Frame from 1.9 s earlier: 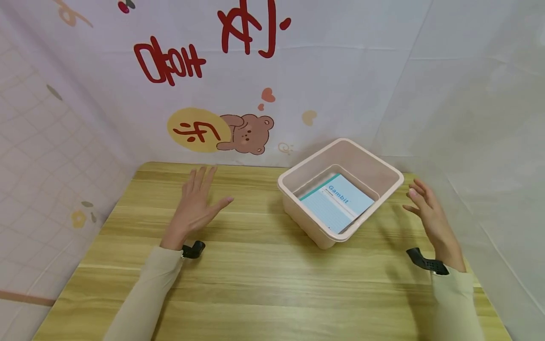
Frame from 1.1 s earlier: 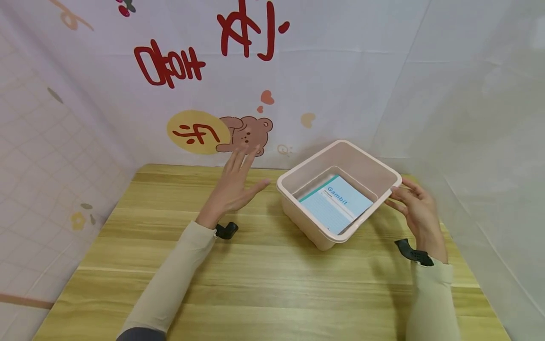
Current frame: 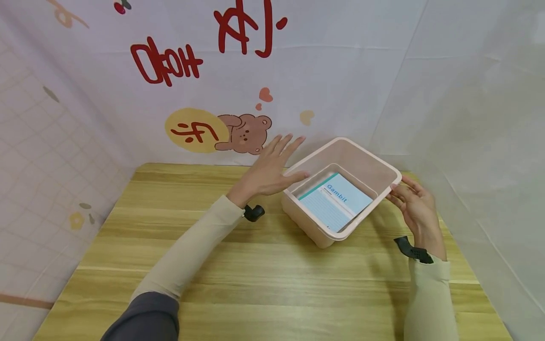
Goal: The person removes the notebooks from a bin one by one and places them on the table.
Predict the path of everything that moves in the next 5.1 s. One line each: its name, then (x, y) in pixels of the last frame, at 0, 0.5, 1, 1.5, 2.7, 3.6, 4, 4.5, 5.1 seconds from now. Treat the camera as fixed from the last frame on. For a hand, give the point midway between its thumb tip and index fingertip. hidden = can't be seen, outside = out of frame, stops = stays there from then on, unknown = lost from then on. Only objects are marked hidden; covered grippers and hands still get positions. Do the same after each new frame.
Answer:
left hand: (307, 155) (328, 153) (352, 152) (374, 161) (370, 194) (364, 200) (365, 197) (363, 196) (369, 191)

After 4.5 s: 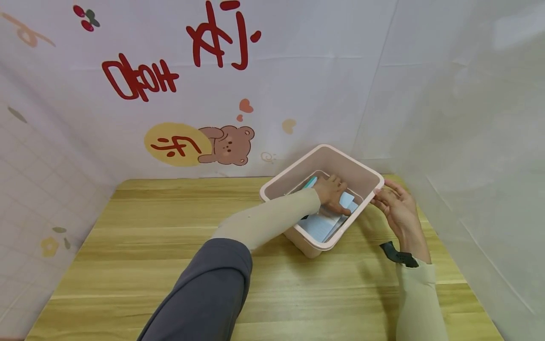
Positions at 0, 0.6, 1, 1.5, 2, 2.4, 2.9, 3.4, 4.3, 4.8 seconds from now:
light blue Gambit notebook: (324, 210) (326, 207) (326, 200) (322, 190) (315, 170) (298, 157) (258, 150) (226, 171) (223, 197) (226, 204)
left hand: (348, 201) (354, 197) (357, 183) (359, 163) (353, 140) (335, 119) (286, 111) (246, 135) (240, 167) (245, 174)

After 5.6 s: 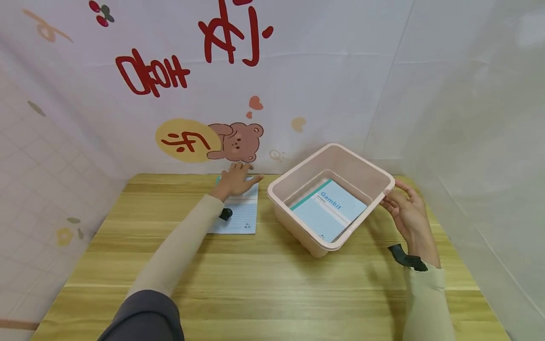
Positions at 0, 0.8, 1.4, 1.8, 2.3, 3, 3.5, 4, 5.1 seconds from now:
left hand: (258, 172) (281, 153) (302, 150) (319, 149) (344, 150) (364, 173) (362, 188) (360, 198) (357, 205)

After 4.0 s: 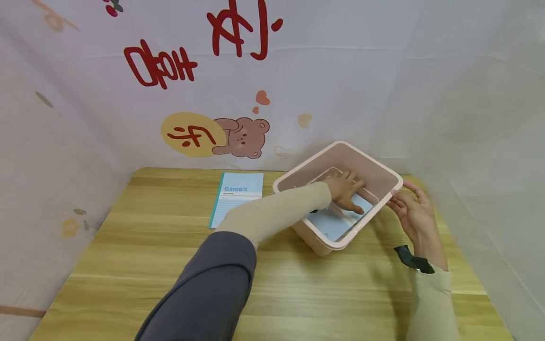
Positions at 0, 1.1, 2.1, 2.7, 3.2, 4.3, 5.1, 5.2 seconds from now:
light blue Gambit notebook: (336, 212) (336, 213) (334, 212) (337, 209) (340, 204) (340, 172) (281, 155) (274, 156)
left hand: (366, 198) (363, 205) (361, 201) (365, 199) (373, 190) (375, 146) (307, 121) (300, 123)

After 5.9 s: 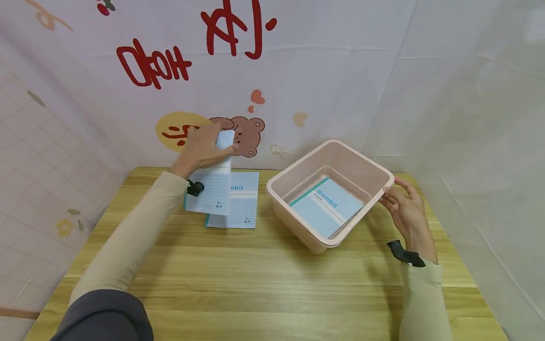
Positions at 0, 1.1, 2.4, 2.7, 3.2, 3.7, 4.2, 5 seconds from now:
light blue Gambit notebook: (209, 173) (187, 193) (184, 198) stops
left hand: (229, 141) (207, 167) (226, 166) (239, 165) (259, 161) (282, 156) (307, 149) unknown

